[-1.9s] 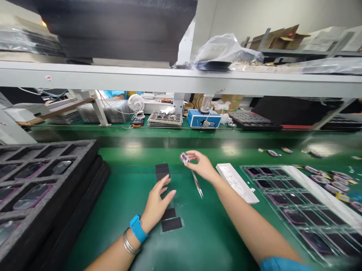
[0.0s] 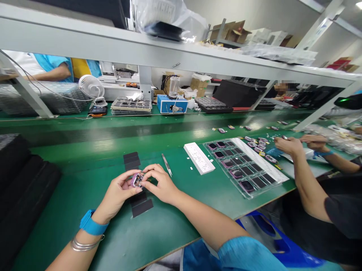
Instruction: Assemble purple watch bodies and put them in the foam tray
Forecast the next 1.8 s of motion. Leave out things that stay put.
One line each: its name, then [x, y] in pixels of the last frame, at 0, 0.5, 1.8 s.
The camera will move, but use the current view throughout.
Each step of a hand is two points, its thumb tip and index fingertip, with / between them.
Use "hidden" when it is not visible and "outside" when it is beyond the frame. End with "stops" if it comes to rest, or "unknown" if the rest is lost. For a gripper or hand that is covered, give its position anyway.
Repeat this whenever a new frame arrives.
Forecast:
left hand: [142, 188]/[140, 172] [136, 182]/[138, 168] [134, 177]/[135, 165]
right hand: [142, 184]/[143, 183] [202, 149]/[199, 148] [141, 187]/[143, 177]

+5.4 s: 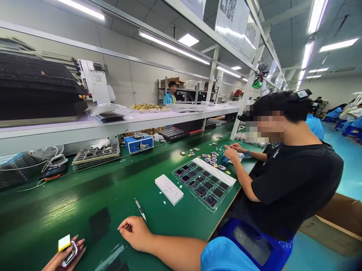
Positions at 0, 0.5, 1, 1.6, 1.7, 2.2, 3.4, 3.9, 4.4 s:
purple watch body: hidden [73, 247] [85, 231] [90, 228] [90, 230] [99, 238] [101, 241] [106, 241] [101, 238]
right hand: [122, 232]/[117, 231] [112, 219]/[108, 221] [109, 225]/[106, 227] [107, 225]/[108, 228] [107, 224]/[107, 228] [113, 226]/[115, 226] [107, 239]/[107, 222] [107, 229]/[104, 231] [105, 239]/[96, 244]

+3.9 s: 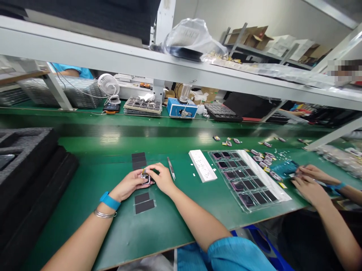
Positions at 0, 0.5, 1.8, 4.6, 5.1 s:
purple watch body: [145, 178] [141, 174] [147, 178] hidden [197, 137]
left hand: [149, 180]/[151, 172] [142, 172]/[146, 167] [150, 177]/[155, 175] unknown
right hand: [147, 170]/[145, 170] [144, 176]/[138, 176] [146, 186]/[142, 174] unknown

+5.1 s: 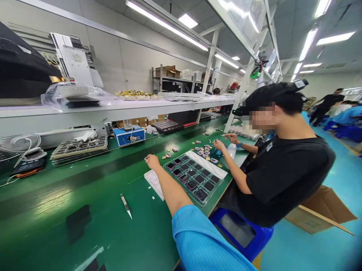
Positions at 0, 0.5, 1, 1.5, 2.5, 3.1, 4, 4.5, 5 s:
purple watch body: [147, 159] [111, 194] [95, 217] [90, 220] [96, 230] stops
right hand: [143, 159]/[145, 156] [116, 195]/[111, 187] [100, 220]/[95, 210] [101, 228]/[91, 214] [105, 228]/[95, 226] stops

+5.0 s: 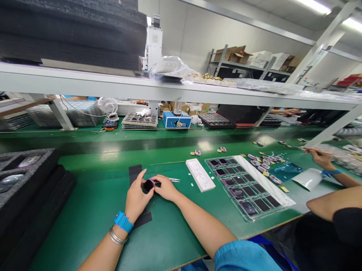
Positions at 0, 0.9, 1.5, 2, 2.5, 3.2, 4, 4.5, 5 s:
purple watch body: [149, 185] [149, 185] [148, 183] [146, 184] [140, 182] [138, 180] [83, 173] [21, 164] hidden
purple watch body: [197, 153] [197, 153] [191, 152] [183, 148] [152, 180] [154, 181] [152, 186] [142, 194] [140, 187]
left hand: [151, 187]/[146, 170] [151, 187]/[145, 170] [150, 185]/[144, 169] [149, 184]/[143, 169] [145, 183]/[136, 167] [142, 180]/[133, 165] unknown
right hand: [154, 188]/[148, 182] [154, 188]/[147, 183] [189, 147]/[190, 149] [182, 147]/[185, 149] [156, 171]/[154, 175] [155, 174]/[154, 178] [155, 175]/[154, 177] [146, 185]/[147, 180] [143, 192]/[142, 190]

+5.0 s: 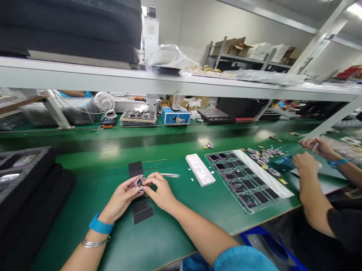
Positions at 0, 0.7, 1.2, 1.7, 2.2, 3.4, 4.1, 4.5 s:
purple watch body: [139, 183] [139, 185] [140, 183] [141, 185] [138, 184] [144, 192] stops
left hand: [140, 186]/[143, 175] [141, 189]/[137, 174] [139, 183]/[140, 173] [141, 187]/[142, 175] [136, 185]/[138, 174] [142, 188]/[146, 184] stops
right hand: [143, 188]/[142, 186] [143, 188]/[144, 188] [192, 157]/[190, 157] [145, 184]/[145, 185] [142, 190]/[143, 181] [146, 185]/[142, 184] [146, 186]/[142, 182] [147, 182]/[146, 178]

